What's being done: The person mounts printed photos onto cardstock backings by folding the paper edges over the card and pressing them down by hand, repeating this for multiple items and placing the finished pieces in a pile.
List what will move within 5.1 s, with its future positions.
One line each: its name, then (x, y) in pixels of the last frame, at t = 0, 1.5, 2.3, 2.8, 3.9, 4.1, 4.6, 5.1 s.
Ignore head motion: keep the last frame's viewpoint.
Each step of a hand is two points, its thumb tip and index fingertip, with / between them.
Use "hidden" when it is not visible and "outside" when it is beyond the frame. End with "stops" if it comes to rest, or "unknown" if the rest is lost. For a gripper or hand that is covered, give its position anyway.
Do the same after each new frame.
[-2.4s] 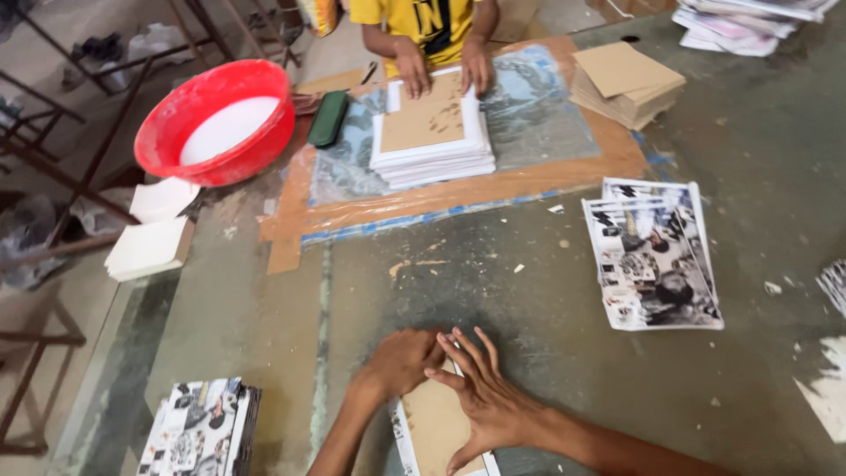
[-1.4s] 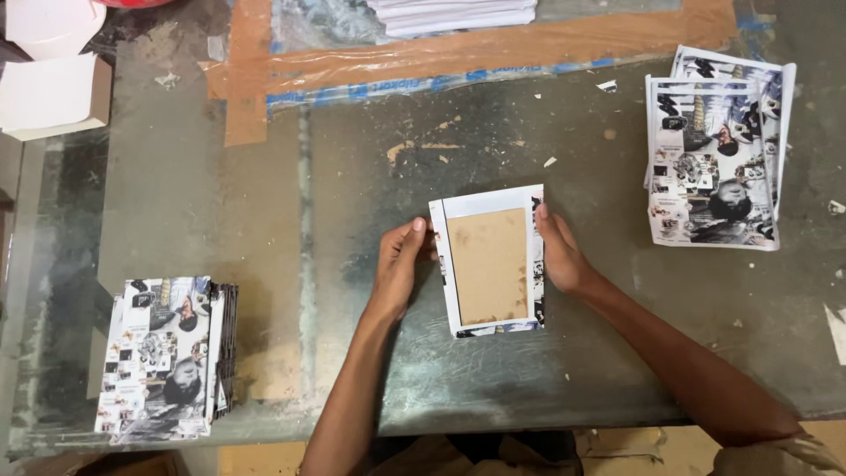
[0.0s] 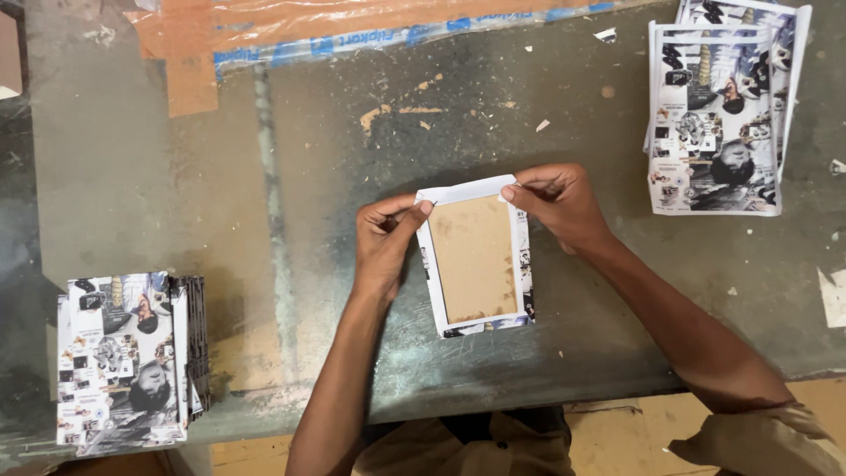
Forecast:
photo-covered cardstock: (475, 258) (461, 268) (456, 276) (464, 268) (98, 329) (135, 346) stops
photo-covered cardstock: (714, 127) (714, 127) (714, 127) (714, 127) (714, 127) (714, 127) (714, 127) (768, 118)
left hand: (430, 204)/(435, 197) (353, 59)/(338, 15) (484, 105)/(454, 69) (525, 137)/(517, 97) (93, 389)/outside (44, 441)/outside (367, 361)/(359, 356) (360, 326)/(349, 318)
right hand: (507, 192)/(500, 189) (466, 267)/(469, 206) (456, 281)/(507, 159) (462, 261)/(517, 152) (458, 271)/(485, 229) (456, 275)/(490, 232) (651, 222)/(763, 138) (776, 199)/(783, 188)

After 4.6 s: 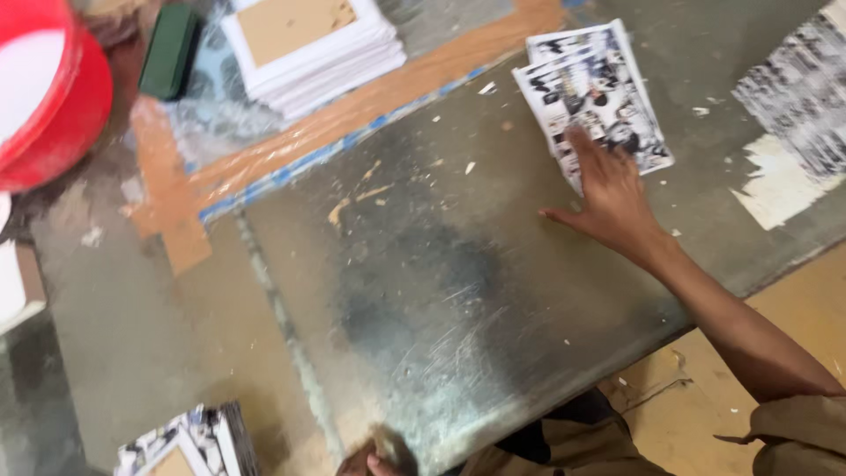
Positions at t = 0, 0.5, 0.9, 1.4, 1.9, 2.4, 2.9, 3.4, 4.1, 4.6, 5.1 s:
photo-covered cardstock: (586, 116) (586, 117) (617, 116) (518, 258) (520, 254) (685, 220) outside (686, 335) (452, 400) (433, 347) (421, 314)
printed photo collage sheet: hidden hidden hidden (488, 239) (481, 254) (504, 233) (530, 98) (517, 85) stops
left hand: (376, 437)/(368, 436) (361, 411)/(349, 407) (357, 400)/(338, 393) (519, 315)/(453, 269) (464, 316)/(465, 305) (436, 291)/(435, 285) (473, 170)/(472, 165) (572, 313)/(547, 218) (423, 405)/(415, 369) (394, 342)/(390, 309) (379, 308)/(371, 281)
right hand: (541, 213)/(573, 129) (604, 163)/(604, 154) (644, 121)/(634, 132) (528, 278)/(526, 280) (542, 276)/(539, 281) outside/(826, 293) outside (786, 298)/(776, 307) (484, 380)/(472, 357) (441, 300)/(430, 285) (443, 267)/(420, 255)

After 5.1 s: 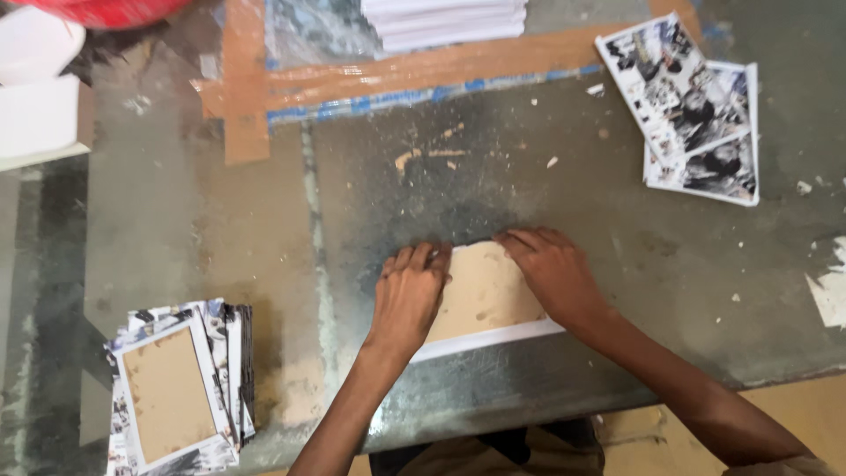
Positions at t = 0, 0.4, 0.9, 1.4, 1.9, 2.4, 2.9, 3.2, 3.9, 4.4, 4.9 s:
photo-covered cardstock: (478, 296) (470, 286) (467, 283) (476, 291) (470, 286) (472, 294) (467, 335) (474, 313) (485, 377) (494, 323) (472, 309)
left hand: (444, 276)/(445, 246) (435, 276)/(444, 239) (441, 280)/(445, 249) (451, 287)/(454, 262) (457, 305)/(409, 261) (443, 258)/(418, 252) (430, 349)/(420, 356) (436, 379)/(443, 352) (454, 377)/(479, 340) (438, 324)/(465, 275) (447, 329)/(459, 291)
right hand: (523, 257)/(502, 236) (484, 273)/(468, 233) (468, 287)/(468, 248) (491, 297)/(524, 228) (489, 302)/(532, 231) (455, 326)/(520, 243) (522, 325)/(553, 264) (521, 350)/(510, 317) (535, 358)/(519, 333) (541, 291)/(522, 267) (492, 337)/(473, 298)

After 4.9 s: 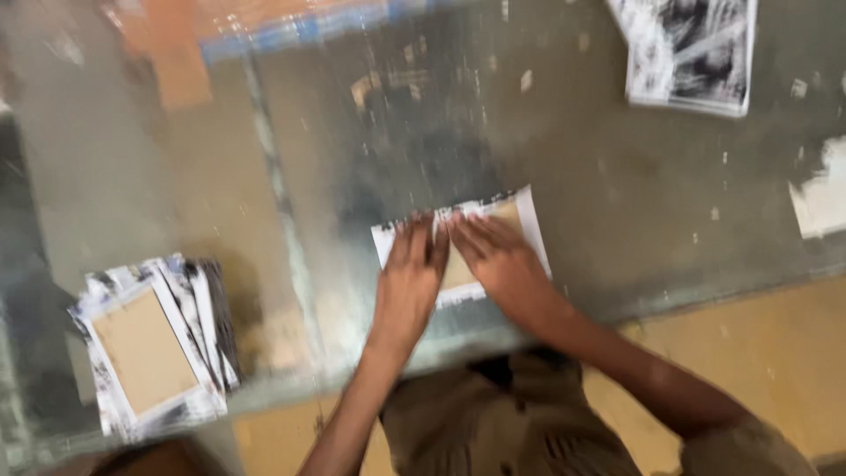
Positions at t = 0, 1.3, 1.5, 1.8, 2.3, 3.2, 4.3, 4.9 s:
photo-covered cardstock: (459, 251) (465, 262) (476, 254) (465, 220) (446, 252) (450, 266) (452, 299) (451, 316)
left hand: (434, 273)/(444, 233) (424, 253)/(371, 216) (434, 229)/(407, 212) (412, 239)/(407, 247) (398, 248)/(413, 244) (394, 224)/(419, 238) (392, 246)/(404, 232) (420, 275)/(415, 241)
right hand: (480, 278)/(459, 240) (472, 283)/(538, 204) (515, 249)/(519, 211) (526, 233)/(561, 202) (488, 251)/(483, 243) (490, 201)/(476, 227) (475, 235)/(472, 223) (444, 300)/(432, 237)

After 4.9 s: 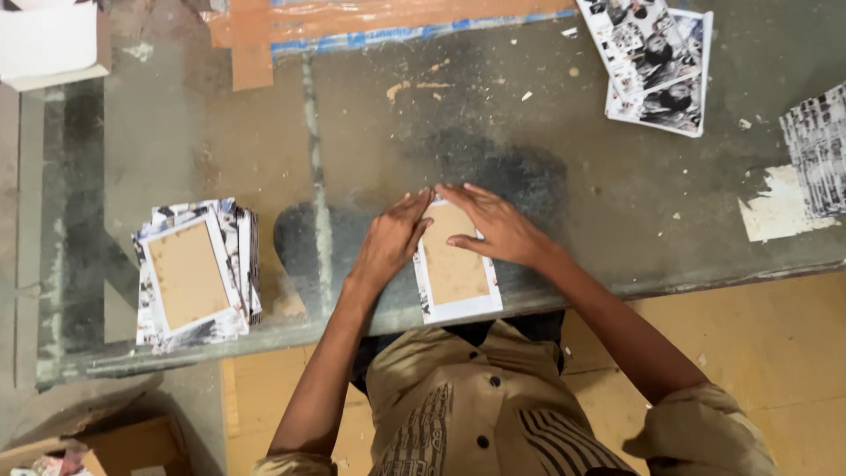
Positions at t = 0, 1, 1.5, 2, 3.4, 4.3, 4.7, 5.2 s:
photo-covered cardstock: (453, 259) (453, 241) (453, 248) (451, 257) (406, 123) (463, 226) (462, 226) (454, 231)
left hand: (429, 223)/(426, 194) (462, 123)/(441, 79) (469, 156)/(459, 110) (498, 138)/(490, 89) (409, 197)/(405, 176) (415, 195)/(432, 207) (422, 198)/(434, 195) (406, 188)/(445, 190)
right hand: (449, 243)/(442, 185) (437, 258)/(452, 190) (434, 261)/(475, 180) (427, 269)/(486, 178) (535, 211)/(565, 157) (524, 181)/(505, 187) (506, 192)/(501, 187) (495, 198)/(493, 190)

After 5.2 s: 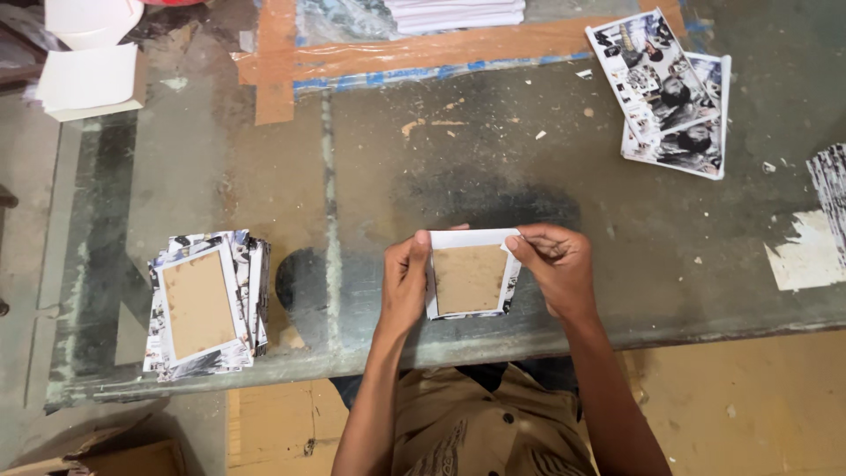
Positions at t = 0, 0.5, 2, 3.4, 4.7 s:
photo-covered cardstock: (469, 274) (471, 275) (468, 274) (456, 264) (452, 300)
left hand: (423, 232)/(462, 233) (441, 236)/(462, 233) (450, 254)/(449, 218) (487, 181)/(473, 137) (472, 224)/(454, 224)
right hand: (510, 241)/(509, 233) (509, 241)/(506, 233) (474, 254)/(470, 214) (447, 278)/(476, 221) (445, 344)/(501, 266)

